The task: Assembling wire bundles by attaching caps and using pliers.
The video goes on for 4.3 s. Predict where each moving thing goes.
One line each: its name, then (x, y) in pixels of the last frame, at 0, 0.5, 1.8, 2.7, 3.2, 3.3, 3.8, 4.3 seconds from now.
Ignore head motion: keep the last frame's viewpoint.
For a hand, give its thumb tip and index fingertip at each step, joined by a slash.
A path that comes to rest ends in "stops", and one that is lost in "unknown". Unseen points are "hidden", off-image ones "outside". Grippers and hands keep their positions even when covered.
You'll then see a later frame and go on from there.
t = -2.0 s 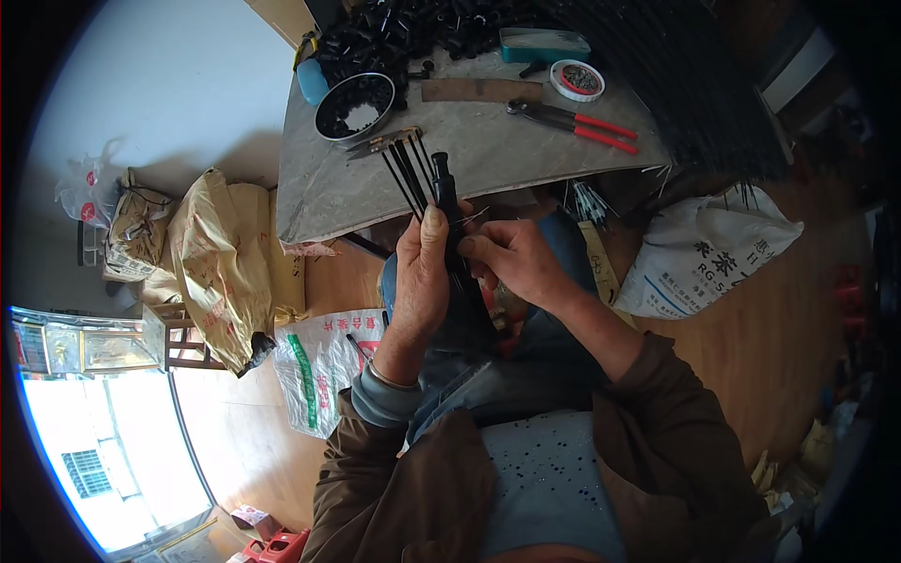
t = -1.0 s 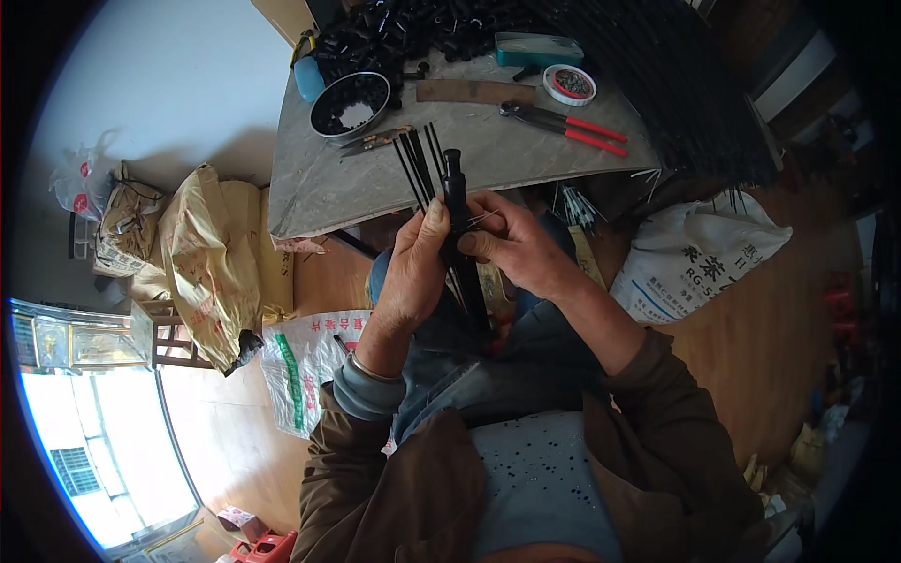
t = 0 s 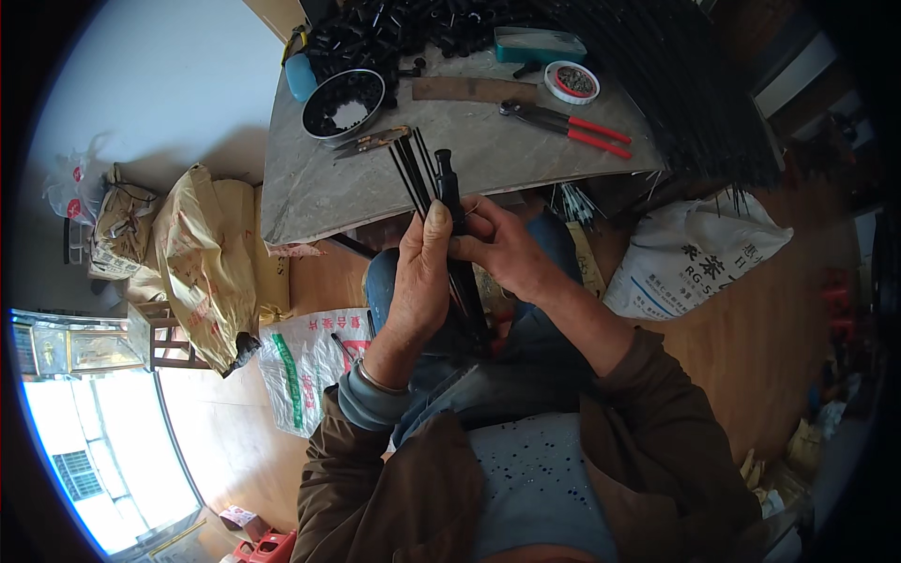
red-handled pliers: (566, 125) (566, 125) (566, 125) (530, 230) (528, 254) (528, 287) (551, 262) (562, 259)
left hand: (438, 205)/(472, 213) (423, 201)/(456, 201) (438, 229)/(456, 209) (420, 203)/(447, 215) (424, 212)/(445, 217) (426, 217)/(450, 221) (421, 219)/(469, 230) (424, 216)/(468, 231)
right hand: (445, 245)/(441, 212) (463, 227)/(465, 188) (530, 169)/(533, 164) (548, 241)/(551, 220) (531, 275)/(533, 259) (529, 305)/(524, 305) (553, 302)/(555, 286) (560, 292)/(551, 257)

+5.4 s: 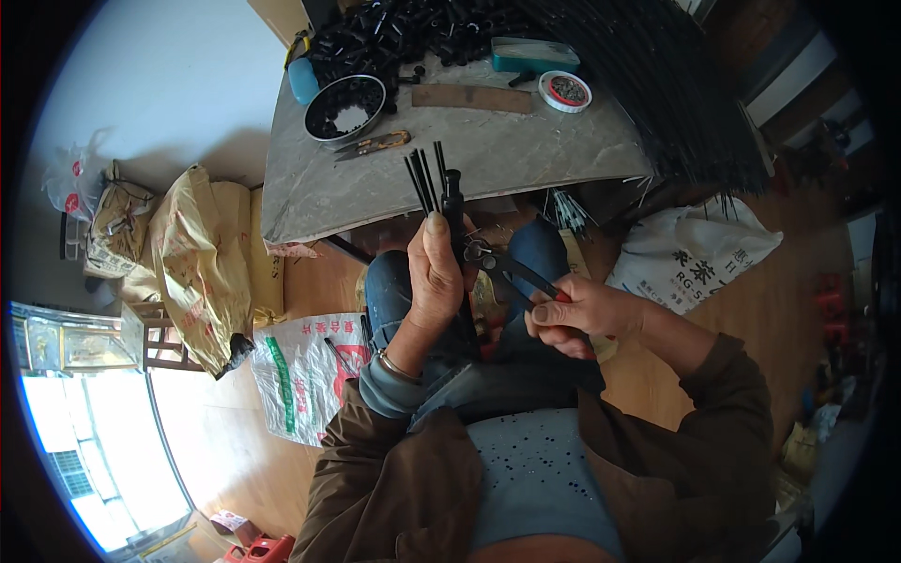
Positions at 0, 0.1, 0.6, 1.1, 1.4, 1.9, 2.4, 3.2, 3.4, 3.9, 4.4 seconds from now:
red-handled pliers: (535, 290) (538, 287) (534, 286) (549, 275) (549, 260) (556, 226) (542, 257) (515, 278) (514, 281) (541, 257) (538, 266)
left hand: (428, 212)/(467, 230) (428, 215)/(468, 231) (430, 207)/(469, 229) (440, 209)/(477, 233) (439, 203)/(478, 228) (445, 201)/(465, 228) (438, 201)/(460, 227) (445, 198)/(466, 231) (449, 195)/(466, 225) (429, 201)/(472, 228) (429, 199)/(469, 226)
right hand: (536, 311)/(534, 320) (535, 305)/(536, 324) (522, 304)/(540, 327) (547, 300)/(571, 299) (560, 275)/(568, 257) (584, 238)/(572, 217) (557, 270)/(559, 256) (519, 299)/(528, 294) (520, 301)/(528, 298) (554, 297)/(536, 277) (539, 285)/(537, 268)

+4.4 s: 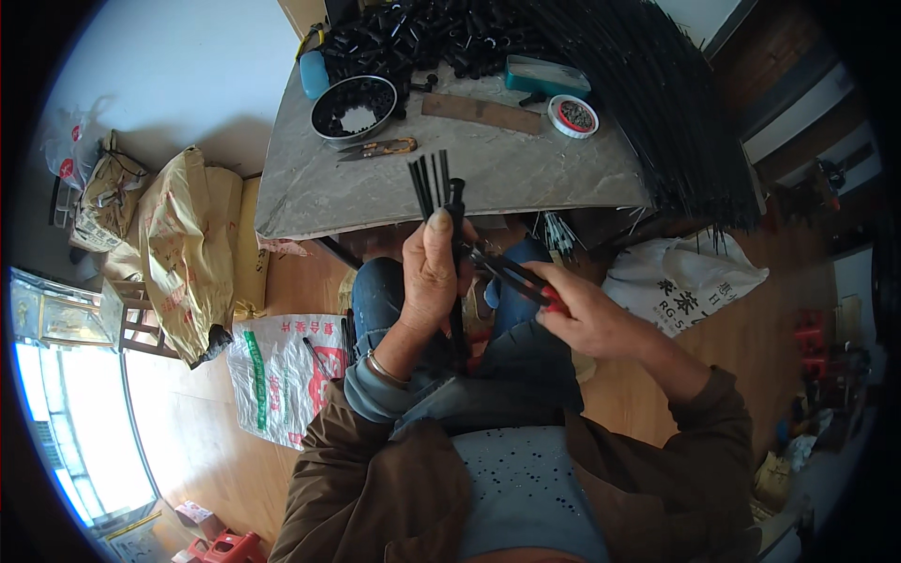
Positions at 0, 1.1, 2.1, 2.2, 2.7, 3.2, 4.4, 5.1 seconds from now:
bundle of black umbrella ribs: (452, 260) (448, 266) (446, 266) (445, 265) (441, 266) (445, 264) (452, 239) (449, 226)
red-handled pliers: (535, 287) (539, 294) (522, 303) (521, 303) (521, 307) (528, 305) (576, 122) (575, 95)
left hand: (434, 211)/(470, 241) (450, 225)/(467, 244) (439, 216)/(474, 249) (438, 217)/(475, 248) (433, 218)/(469, 251) (434, 212)/(472, 255) (440, 185)/(467, 210) (438, 177)/(467, 199)
right hand: (532, 305)/(532, 288) (561, 308)/(556, 301) (527, 319)/(517, 331) (526, 319)/(521, 338) (521, 322)/(506, 336) (524, 319)/(523, 346) (585, 134)/(588, 122) (579, 105)/(590, 105)

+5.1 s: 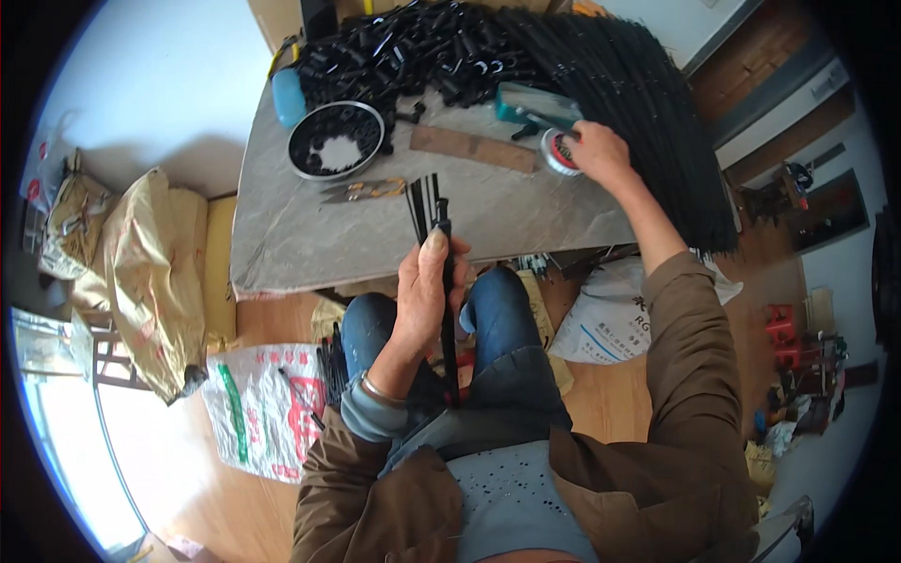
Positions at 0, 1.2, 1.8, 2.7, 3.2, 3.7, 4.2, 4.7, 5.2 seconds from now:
bundle of black umbrella ribs: (446, 284) (437, 314) (444, 318) (435, 320) (437, 317) (439, 316) (437, 321) (448, 321) (451, 326)
red-handled pliers: (562, 128) (487, 270) (504, 251) (488, 285) (494, 286) (495, 287) (487, 288) (527, 366) (542, 371)
left hand: (435, 234)/(462, 252) (422, 271)/(461, 270) (443, 284)/(464, 278) (420, 276)/(453, 259) (427, 276)/(457, 262) (430, 276)/(462, 263) (426, 274)/(472, 277) (439, 275)/(481, 307) (436, 280)/(473, 307)
right hand: (566, 139)/(576, 138) (465, 282)/(460, 295) (478, 253)/(472, 267) (460, 290)/(456, 303) (466, 284)/(460, 303) (468, 288)/(454, 293) (465, 299)/(454, 285) (516, 380)/(508, 381) (508, 377)/(515, 390)

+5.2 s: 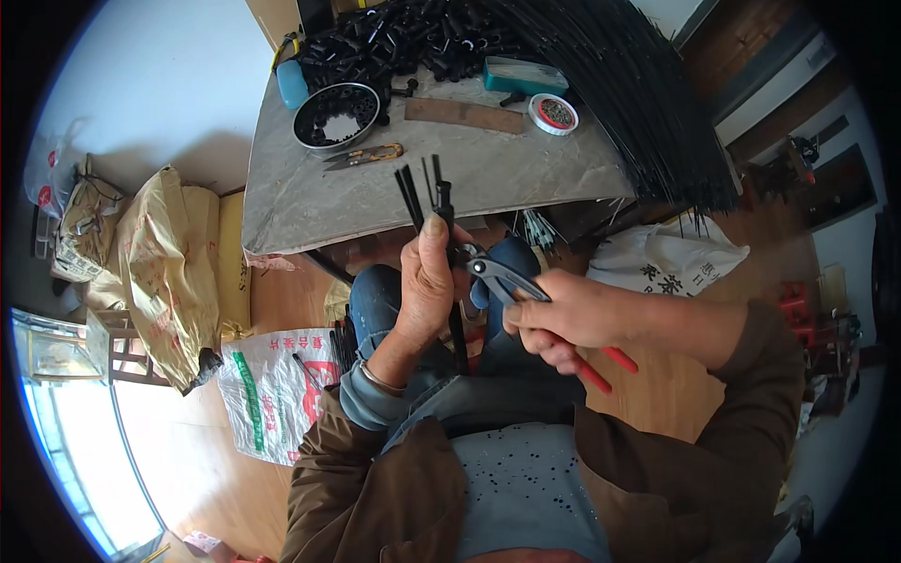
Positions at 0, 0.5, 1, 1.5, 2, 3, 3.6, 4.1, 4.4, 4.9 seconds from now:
bundle of black umbrella ribs: (449, 265) (444, 263) (454, 266) (425, 259) (343, 231) (455, 296) (459, 293) (453, 303) (442, 279) (443, 263)
red-handled pliers: (538, 304) (542, 300) (552, 297) (503, 169) (495, 158) stops
left hand: (432, 216)/(471, 250) (427, 212)/(465, 245) (439, 216)/(473, 249) (420, 183)/(423, 210) (227, 190)/(265, 207) (449, 246)/(448, 239) (469, 251)/(463, 262) (454, 216)/(462, 233) (360, 107)/(354, 106) (361, 134)/(370, 129)
right hand: (506, 316)/(515, 333) (519, 305)/(528, 318) (519, 308)/(527, 312) (469, 179)/(494, 160) (485, 327)/(463, 309) (447, 282)/(456, 274) (462, 270)/(470, 275) (456, 264)/(455, 256) (440, 266)/(441, 262) (439, 248)/(444, 246)

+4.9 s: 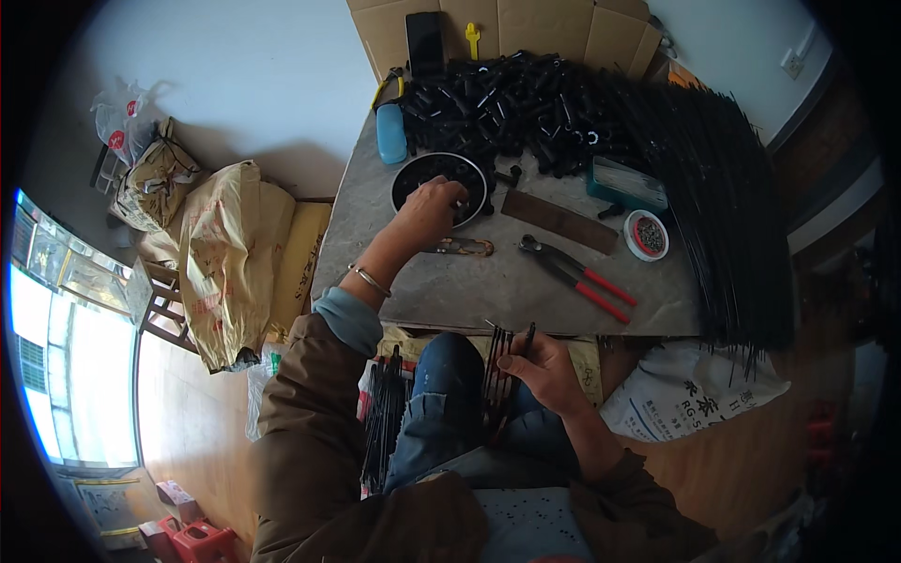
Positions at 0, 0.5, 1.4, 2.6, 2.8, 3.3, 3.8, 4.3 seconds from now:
bundle of black umbrella ribs: (503, 373) (507, 383) (498, 370) (510, 370) (511, 372) (514, 387) (513, 394) (505, 387)
small black plastic cap: hidden (455, 208) (491, 305) (507, 307) (504, 307) (513, 329) (513, 334) (509, 315)
left hand: (451, 208)/(461, 204) (446, 218)/(446, 209) (479, 296)/(503, 298) (505, 316)/(508, 306) (506, 321)/(509, 299) (507, 340)/(514, 318) (505, 331)/(519, 314) (508, 321)/(509, 301)
right hand: (503, 359)/(508, 356) (513, 364)/(513, 361) (489, 342)/(489, 345) (494, 336)/(494, 336) (508, 337)/(502, 339) (510, 345)/(508, 353) (504, 351)/(514, 357) (495, 337)/(506, 349)

